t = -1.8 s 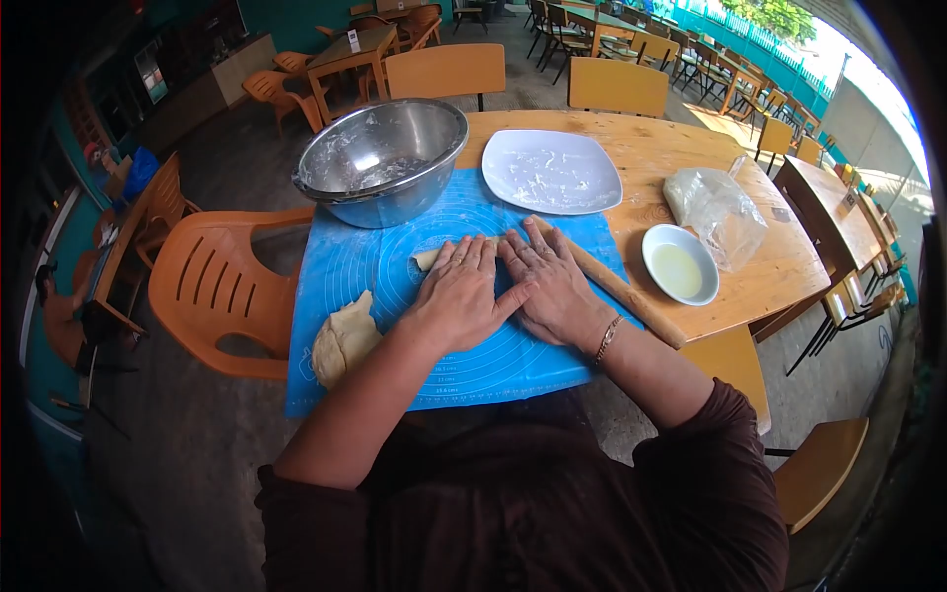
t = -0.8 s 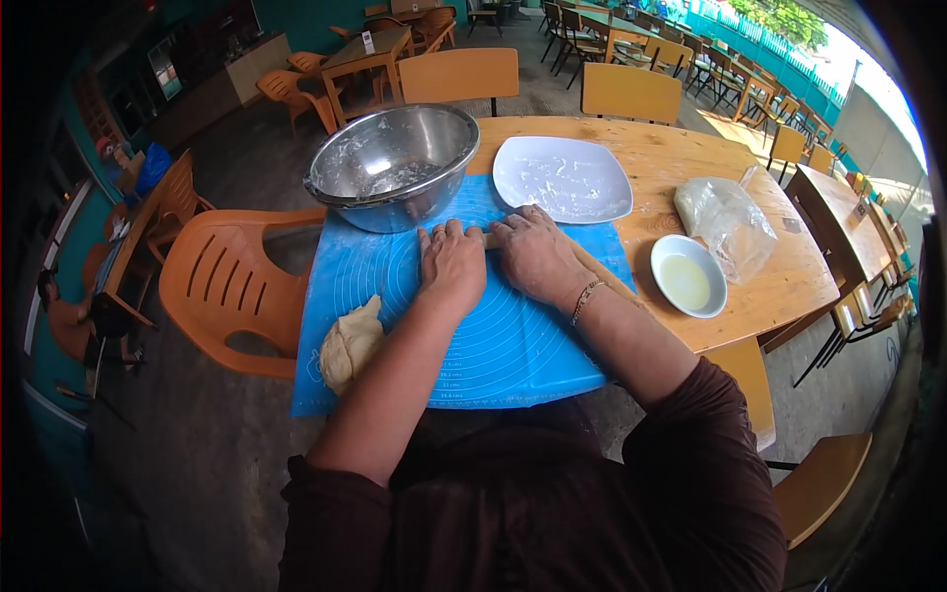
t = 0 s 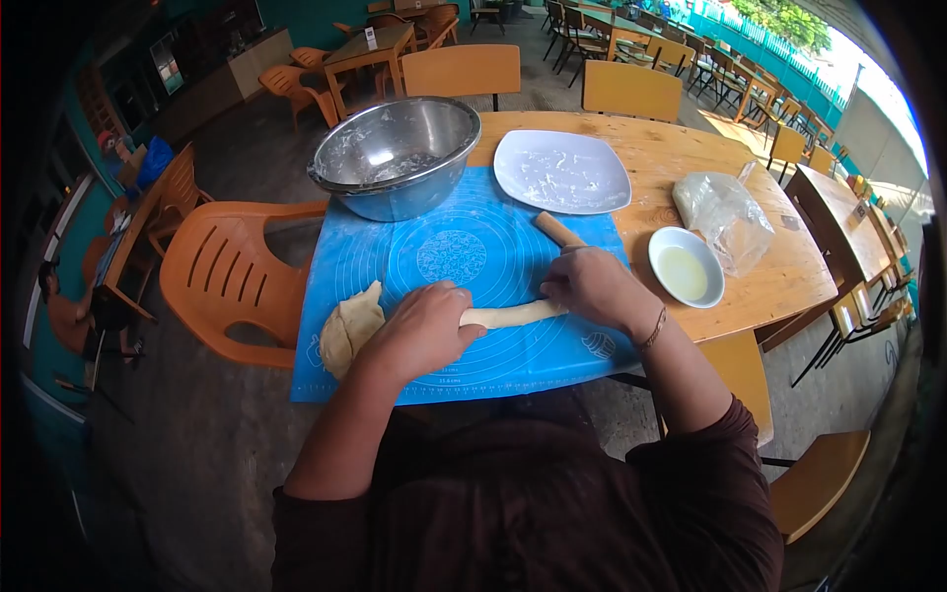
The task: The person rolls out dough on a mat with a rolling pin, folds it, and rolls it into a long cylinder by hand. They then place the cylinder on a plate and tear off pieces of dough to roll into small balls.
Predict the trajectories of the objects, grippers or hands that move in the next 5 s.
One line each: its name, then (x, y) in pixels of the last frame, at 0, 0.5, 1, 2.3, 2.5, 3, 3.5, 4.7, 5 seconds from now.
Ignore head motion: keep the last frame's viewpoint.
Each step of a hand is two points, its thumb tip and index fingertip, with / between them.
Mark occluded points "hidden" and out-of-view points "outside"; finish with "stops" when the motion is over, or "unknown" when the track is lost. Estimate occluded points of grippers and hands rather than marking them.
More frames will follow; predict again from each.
long rolled dough cylinder: (500, 317) (500, 308) (504, 330) (496, 280) (502, 309) (503, 280) (510, 317) (509, 324) (508, 295)
left hand: (476, 336)/(464, 315) (541, 305)/(493, 250) (533, 401)/(487, 313) (526, 262)/(477, 237) (534, 352)/(479, 284) (532, 278)/(469, 239) (548, 392)/(494, 303) (550, 396)/(507, 308) (544, 315)/(500, 255)
right hand: (545, 295)/(546, 287) (509, 314)/(507, 258) (524, 383)/(523, 318) (493, 291)/(488, 245) (515, 358)/(511, 295) (513, 292)/(513, 243) (520, 368)/(526, 306) (528, 368)/(527, 310) (518, 312)/(521, 265)

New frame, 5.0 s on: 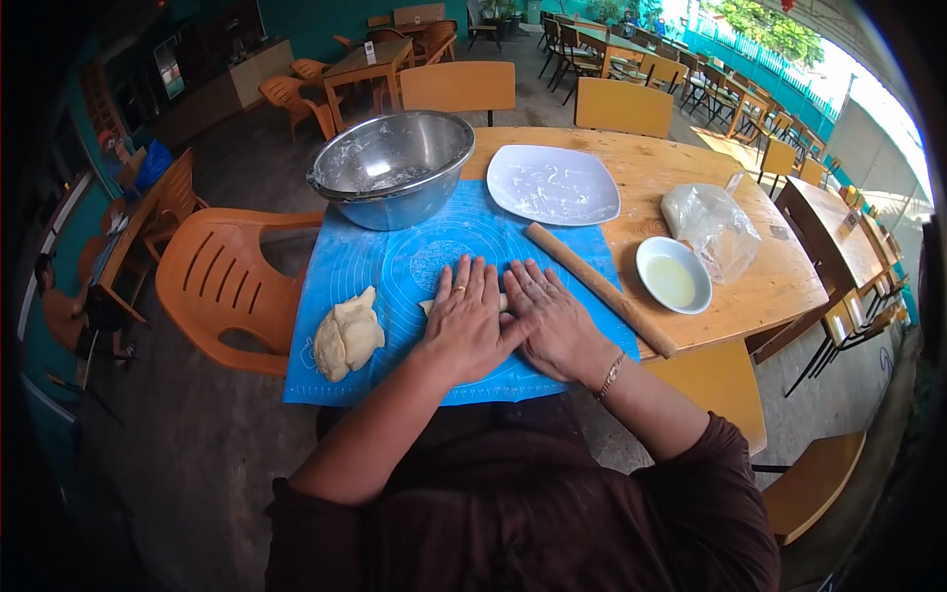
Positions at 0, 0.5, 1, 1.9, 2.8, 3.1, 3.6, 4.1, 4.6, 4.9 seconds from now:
long rolled dough cylinder: (499, 302) (491, 327) (475, 274) (496, 302) (484, 270) (482, 276) (487, 325) (493, 357) (472, 273) (479, 275)
left hand: (533, 320)/(491, 264) (452, 338)/(462, 316) (466, 200)/(456, 201) (518, 304)/(477, 270) (458, 258)/(458, 241) (484, 270)/(460, 248) (475, 377)/(451, 324) (477, 372)/(472, 339) (426, 275)/(439, 266) (500, 224)/(485, 229)
right hand: (508, 318)/(512, 273) (544, 333)/(525, 320) (477, 249)/(472, 235) (505, 319)/(504, 272) (490, 250)/(485, 238) (487, 288)/(493, 254) (527, 378)/(524, 326) (527, 361)/(514, 327) (518, 282)/(502, 263) (472, 263)/(466, 233)

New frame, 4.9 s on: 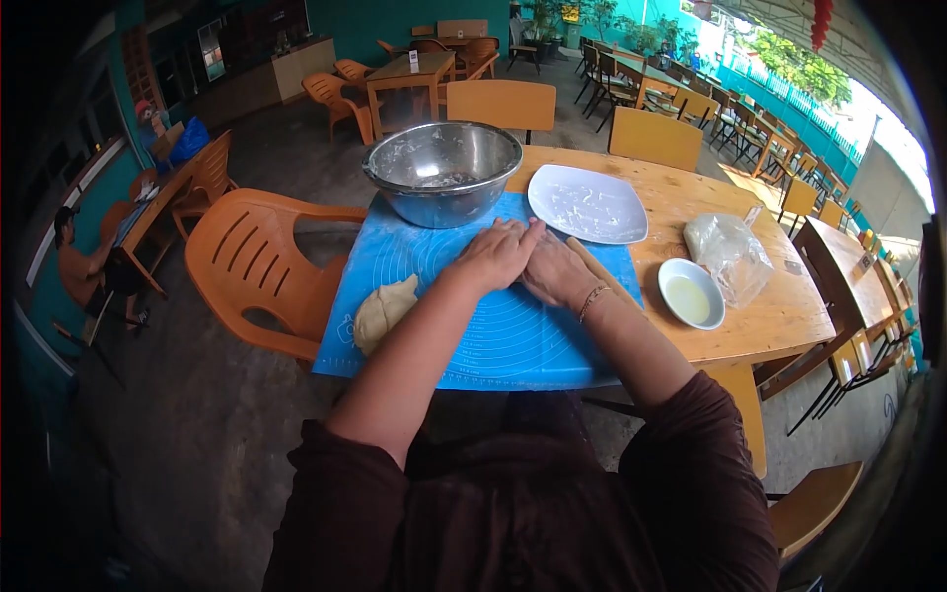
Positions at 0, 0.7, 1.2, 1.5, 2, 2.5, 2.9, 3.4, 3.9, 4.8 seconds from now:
long rolled dough cylinder: (515, 277) (525, 326) (517, 266) (514, 281) (518, 325) (517, 315) (519, 279) (518, 321) (514, 327) (534, 315)
left hand: (540, 231)/(524, 236) (505, 346)/(497, 302) (477, 267)/(487, 258) (536, 223)/(524, 238) (539, 378)/(515, 314) (479, 313)/(488, 304) (515, 243)/(504, 247) (548, 374)/(508, 304) (487, 341)/(479, 294) (504, 328)/(494, 300)
right hand: (510, 266)/(506, 238) (561, 354)/(552, 306) (569, 272)/(557, 264) (522, 250)/(516, 229) (534, 365)/(535, 312) (568, 316)/(559, 312) (536, 256)/(528, 240) (537, 361)/(540, 311) (561, 343)/(555, 306) (583, 324)/(576, 301)

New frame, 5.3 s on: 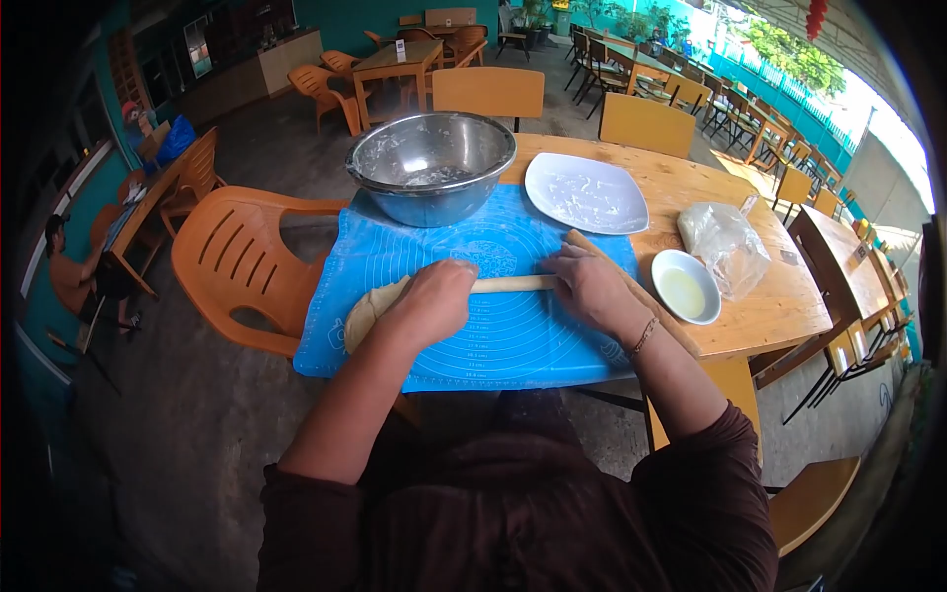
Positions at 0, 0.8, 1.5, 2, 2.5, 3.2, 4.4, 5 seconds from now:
long rolled dough cylinder: (511, 284) (514, 330) (515, 327) (506, 330) (506, 330) (489, 328) (518, 289) (518, 329)
lump of dough: (376, 314) (376, 314) (376, 314) (361, 331) (379, 245) (386, 274) stops
left hand: (465, 280)/(471, 268) (534, 387)/(491, 303) (333, 306)/(317, 310) (308, 324)/(297, 341) (304, 343)/(296, 354) (437, 333)/(438, 304) (546, 283)/(504, 246) (533, 398)/(497, 307)
right hand: (556, 286)/(544, 266) (527, 387)/(532, 319) (481, 346)/(477, 302) (367, 367)/(346, 299) (372, 262)/(367, 230) (529, 339)/(526, 303) (511, 289)/(514, 244) (530, 386)/(543, 313)

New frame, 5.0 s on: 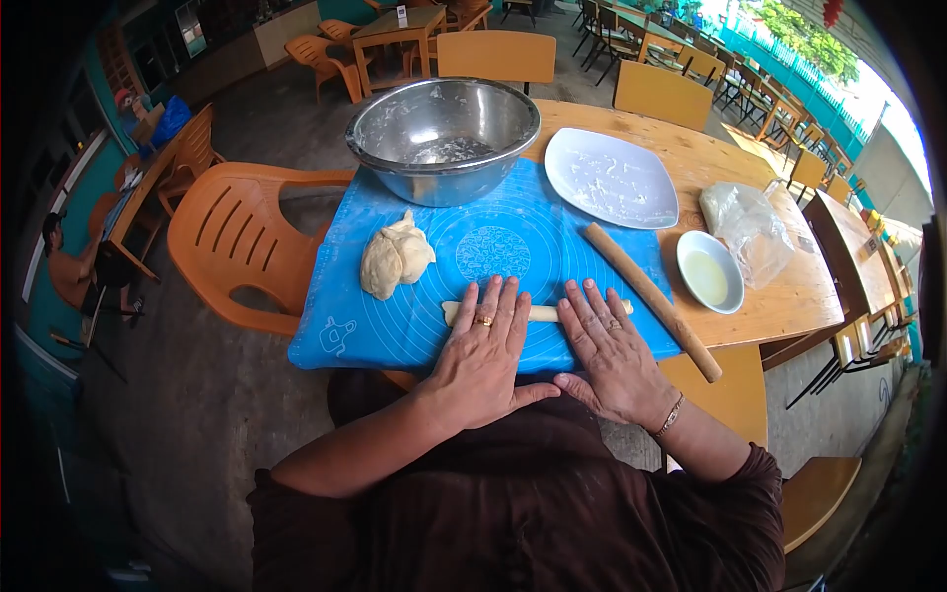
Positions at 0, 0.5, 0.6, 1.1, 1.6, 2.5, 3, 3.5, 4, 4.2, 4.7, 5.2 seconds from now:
long rolled dough cylinder: (540, 314) (545, 304) (549, 326) (545, 351) (523, 263) (536, 320) (541, 322) (539, 346) (529, 293) (530, 295) (545, 313) (554, 338)
left hand: (557, 390)/(520, 292) (585, 307)/(537, 248) (578, 332)/(534, 261) (508, 360)/(516, 340) (480, 257)/(488, 243) (522, 421)/(496, 329) (560, 332)/(537, 277) (494, 367)/(496, 327) (468, 296)/(480, 268) (527, 261)/(514, 224) (586, 354)/(557, 274) (515, 379)/(519, 327)
right hand: (554, 378)/(569, 300) (546, 318)/(556, 249) (549, 330)/(558, 260) (587, 360)/(580, 333) (565, 267)/(556, 240) (548, 401)/(556, 331) (549, 338)/(565, 273) (607, 367)/(592, 324) (606, 302)/(590, 283) (577, 269)/(567, 229) (567, 334)/(576, 274) (616, 368)/(611, 321)

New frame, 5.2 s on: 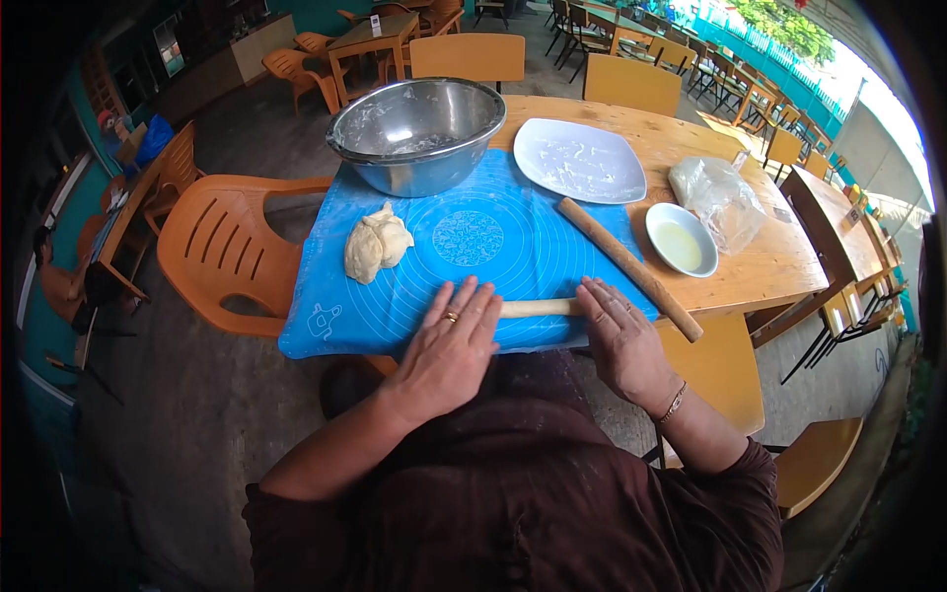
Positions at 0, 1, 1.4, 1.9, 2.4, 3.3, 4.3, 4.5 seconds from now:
long rolled dough cylinder: (530, 308) (519, 257) (513, 293) (508, 297) (503, 265) (516, 305) (511, 270) (518, 268)
left hand: (494, 350)/(494, 298) (546, 263)/(509, 220) (532, 383)/(514, 297) (454, 313)/(452, 290) (446, 277)/(449, 259) (493, 371)/(475, 297) (467, 266)/(455, 236) (526, 269)/(484, 221)
right hand: (593, 334)/(583, 287) (527, 265)/(527, 217) (540, 356)/(541, 287) (575, 307)/(565, 282) (569, 265)/(561, 241) (571, 344)/(566, 295) (576, 270)/(568, 241) (550, 279)/(556, 236)

